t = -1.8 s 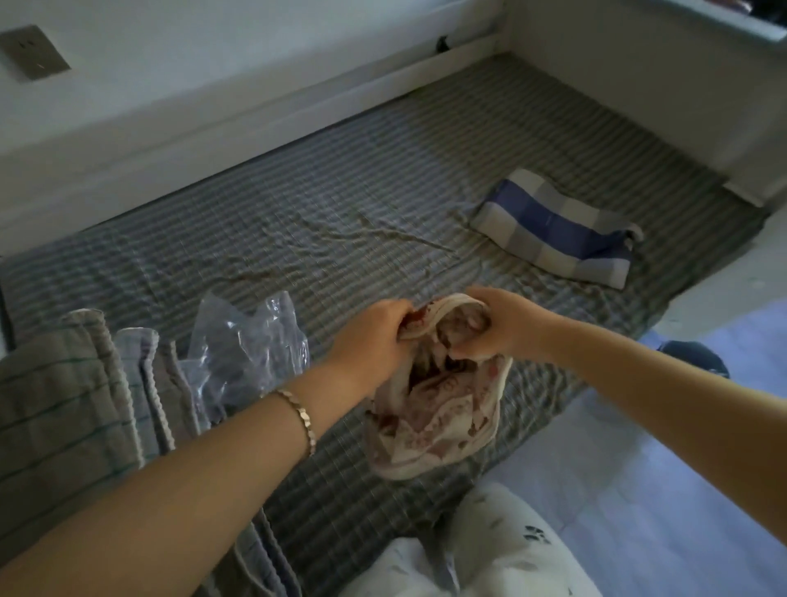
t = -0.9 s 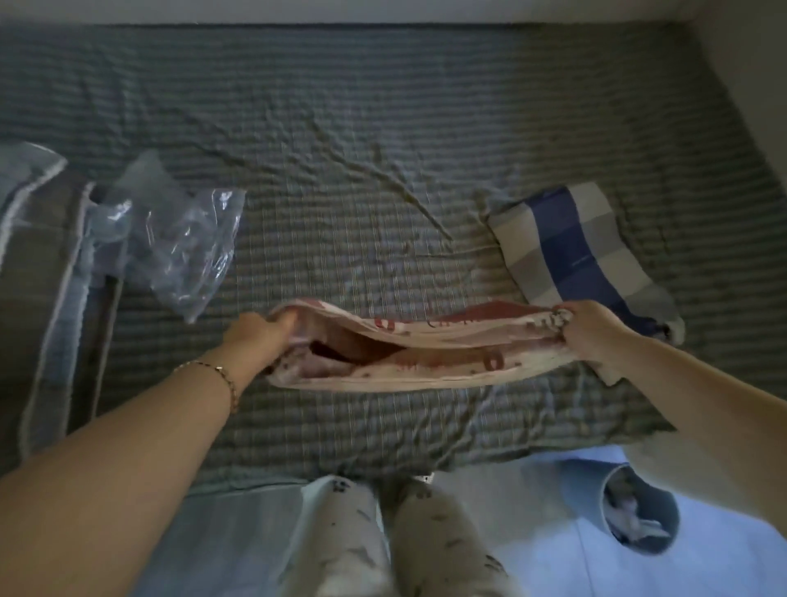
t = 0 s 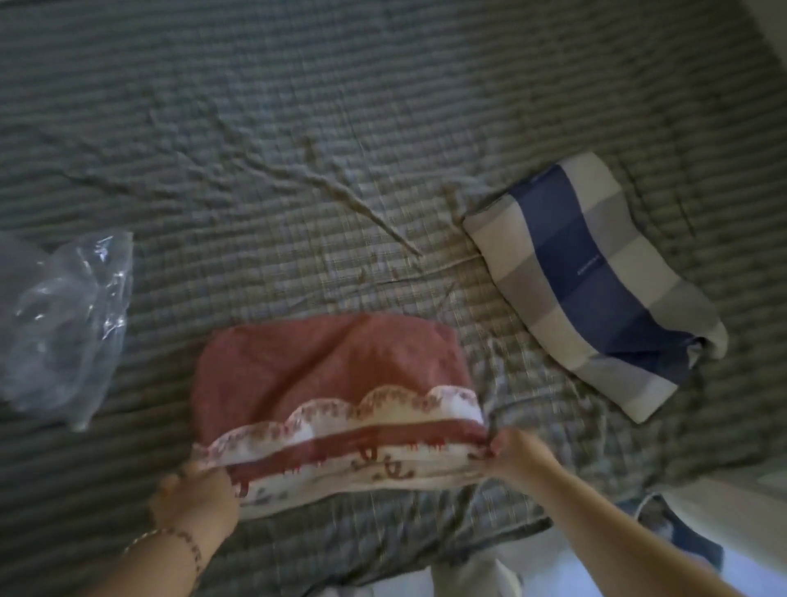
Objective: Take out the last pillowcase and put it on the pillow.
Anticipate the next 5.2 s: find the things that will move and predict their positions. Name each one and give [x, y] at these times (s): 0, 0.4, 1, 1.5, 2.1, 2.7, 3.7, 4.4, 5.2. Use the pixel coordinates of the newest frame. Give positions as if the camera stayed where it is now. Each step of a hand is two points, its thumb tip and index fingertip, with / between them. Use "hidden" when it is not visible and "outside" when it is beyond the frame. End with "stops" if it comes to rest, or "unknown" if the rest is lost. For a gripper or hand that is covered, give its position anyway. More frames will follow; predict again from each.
red and white floral pillowcase: [338, 406] [582, 309] [582, 309] [582, 309] [582, 309] [582, 309] [341, 397] [315, 412] [309, 425]
blue and gray checked pillow: [590, 283] [599, 267] [668, 277] [583, 357] [642, 328] [585, 350] [545, 420] [416, 564] [328, 572]
left hand: [217, 482]/[211, 448] [478, 341]/[483, 336] [499, 225]/[466, 236] [501, 354]/[436, 343] [584, 342]/[618, 353] [526, 322]/[541, 329] [332, 484]/[342, 470] [277, 447]/[271, 429] [250, 418]/[247, 406]
right hand: [474, 459]/[488, 451] [519, 333]/[565, 282] [644, 340]/[633, 305] [621, 408]/[660, 461] [668, 308]/[654, 337] [581, 374]/[629, 370] [555, 458]/[568, 440] outside/[448, 573] [335, 595]/[350, 560]

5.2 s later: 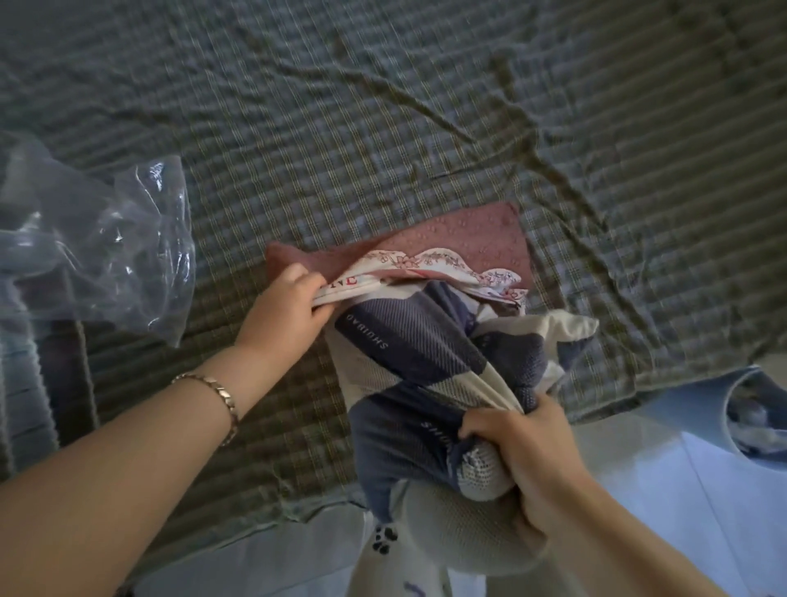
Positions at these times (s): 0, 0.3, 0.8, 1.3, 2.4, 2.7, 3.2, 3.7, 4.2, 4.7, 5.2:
red and white floral pillowcase: [412, 256] [399, 247] [396, 245] [390, 272] [386, 266] [380, 251] [368, 263] [326, 355] [309, 396] [335, 333] [353, 333]
blue and gray checked pillow: [449, 400] [450, 382] [455, 373] [413, 407] [467, 377] [469, 377] [482, 349] [423, 360] [396, 364] [411, 321] [435, 317]
left hand: [334, 296]/[328, 288] [281, 296]/[284, 300] [290, 285]/[290, 307] [294, 297]/[281, 286] [365, 333]/[363, 316] [306, 301]/[308, 287] [385, 364]/[385, 377] [392, 264]/[355, 278] [347, 194]/[338, 202] [346, 193]/[343, 217] [367, 174]/[368, 183]
right hand: [454, 427]/[462, 401] [467, 403]/[472, 374] [464, 385]/[474, 361] [420, 443]/[430, 421] [468, 404]/[478, 383] [484, 395]/[490, 368] [478, 366]/[485, 338] [435, 427]/[440, 415] [402, 447]/[399, 453] [428, 366]/[429, 360] [396, 269]/[421, 265]

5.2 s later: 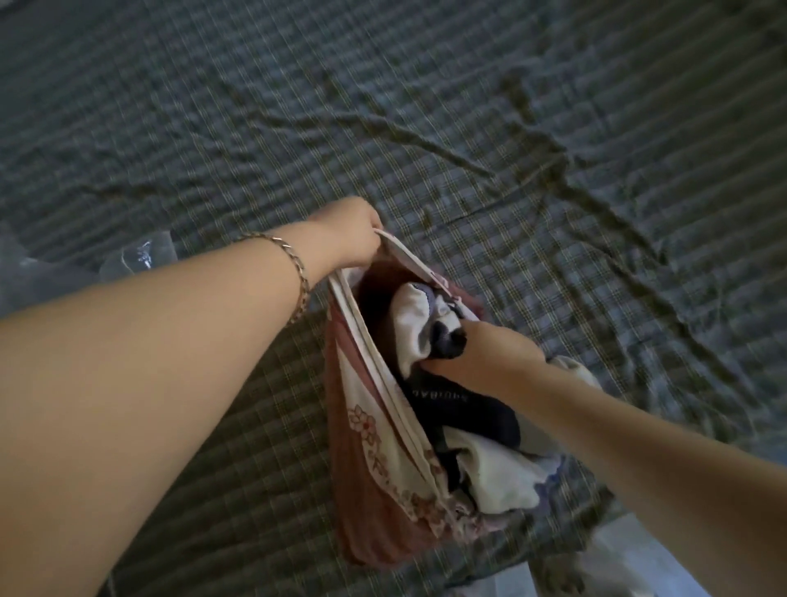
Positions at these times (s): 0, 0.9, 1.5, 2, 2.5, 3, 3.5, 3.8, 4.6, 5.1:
red and white floral pillowcase: [375, 431] [375, 391] [383, 377] [389, 397] [412, 355] [427, 367] [475, 337] [464, 355] [465, 356] [450, 350]
blue and gray checked pillow: [473, 406] [483, 357] [472, 344] [464, 382] [523, 399] [506, 403] [513, 429] [513, 450] [505, 455] [498, 447]
left hand: [373, 242]/[376, 252] [347, 234]/[365, 237] [419, 254]/[416, 256] [442, 272]/[441, 290] [500, 367]/[513, 319] [408, 470]/[405, 472] [381, 452]/[389, 419] [391, 505]/[389, 501] [350, 506]/[334, 509] [405, 455]/[398, 453]
right hand: [419, 353]/[448, 337] [385, 311]/[384, 293] [384, 297]/[383, 257] [403, 298]/[412, 262] [503, 296]/[486, 283] [558, 272]/[550, 289] [661, 357]/[659, 341] [665, 393]/[644, 369] [639, 360]/[651, 370] [624, 420]/[602, 335]

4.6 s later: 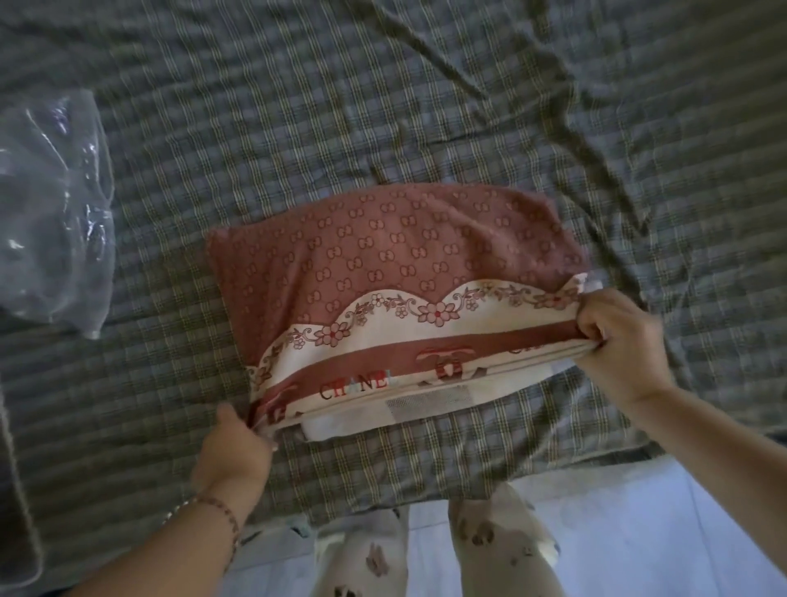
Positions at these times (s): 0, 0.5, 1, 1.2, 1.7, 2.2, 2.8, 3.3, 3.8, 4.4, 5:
red and white floral pillowcase: [406, 295] [395, 288] [376, 306] outside [393, 431] [423, 389] [411, 407] [371, 370] [318, 394] [333, 378] [415, 363]
blue and gray checked pillow: [424, 401] [423, 393] [398, 422] [453, 511] [419, 302] [494, 257] [428, 280] [402, 438] [338, 441] [379, 416] [453, 391]
left hand: [262, 426]/[244, 427] [327, 387]/[322, 384] [238, 411]/[225, 434] [106, 397]/[9, 436] [380, 376]/[387, 332] [401, 303]/[373, 299] [225, 298]/[184, 339] outside [131, 516]/[117, 510] [75, 532]/[102, 525] [130, 454]/[142, 438]
right hand: [584, 328]/[592, 339] [555, 388]/[557, 299] [570, 388]/[540, 355] [709, 436]/[612, 411] [418, 396]/[424, 361] [588, 291]/[630, 299] [621, 288]/[699, 322] [742, 564]/[712, 526] [392, 471]/[402, 367] [197, 427]/[202, 406] [262, 370]/[306, 328]

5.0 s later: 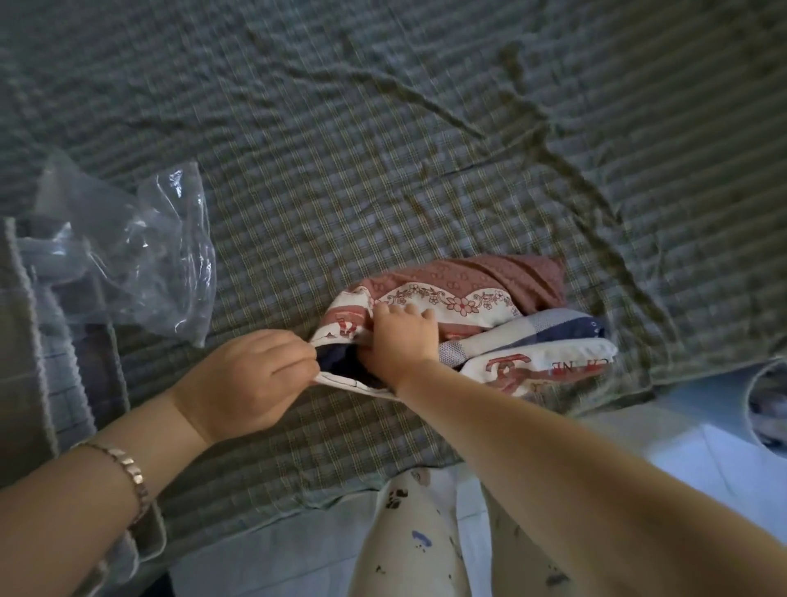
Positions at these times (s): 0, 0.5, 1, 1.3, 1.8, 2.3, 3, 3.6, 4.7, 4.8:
red and white floral pillowcase: [467, 314] [427, 343] [452, 348] [492, 317] [490, 323] [503, 327] [459, 339] [437, 394] [422, 371] [425, 370]
blue and gray checked pillow: [492, 341] [428, 323] [500, 369] [499, 376] [497, 374] [516, 369] [477, 383] [423, 367] [453, 344] [456, 343]
left hand: [317, 363]/[312, 363] [288, 337]/[274, 344] [465, 296]/[473, 276] [439, 304]/[454, 303] [614, 389]/[612, 347] [631, 382]/[625, 368] [356, 400]/[359, 402] [247, 366]/[247, 371] [323, 346]/[325, 344] [317, 345]/[318, 340]
right hand: [355, 339]/[379, 310] [479, 272]/[470, 276] [526, 278]/[513, 278] [597, 322]/[596, 310] [629, 341]/[639, 351] [671, 344]/[696, 351] [584, 369]/[599, 361] [630, 277]/[637, 267] [303, 329]/[315, 313] [306, 324]/[317, 314]

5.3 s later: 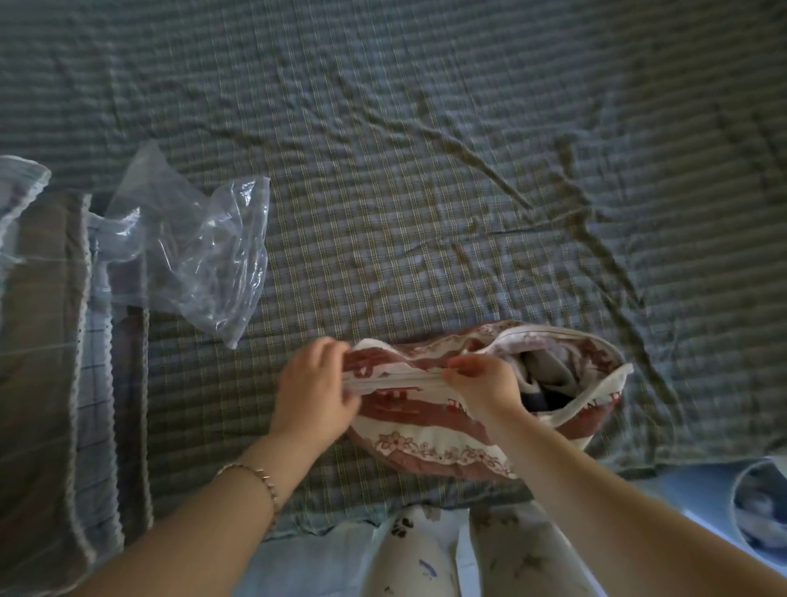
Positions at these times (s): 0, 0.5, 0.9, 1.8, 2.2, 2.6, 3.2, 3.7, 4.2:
red and white floral pillowcase: [473, 406] [482, 396] [501, 395] [472, 420] outside hidden outside outside outside
left hand: [357, 385]/[348, 353] [393, 360]/[399, 358] [415, 359]/[412, 368] [422, 360]/[432, 358] outside unknown
right hand: [440, 367]/[444, 363] [570, 358]/[562, 365] [645, 354]/[661, 348] [461, 397]/[463, 405] outside unknown

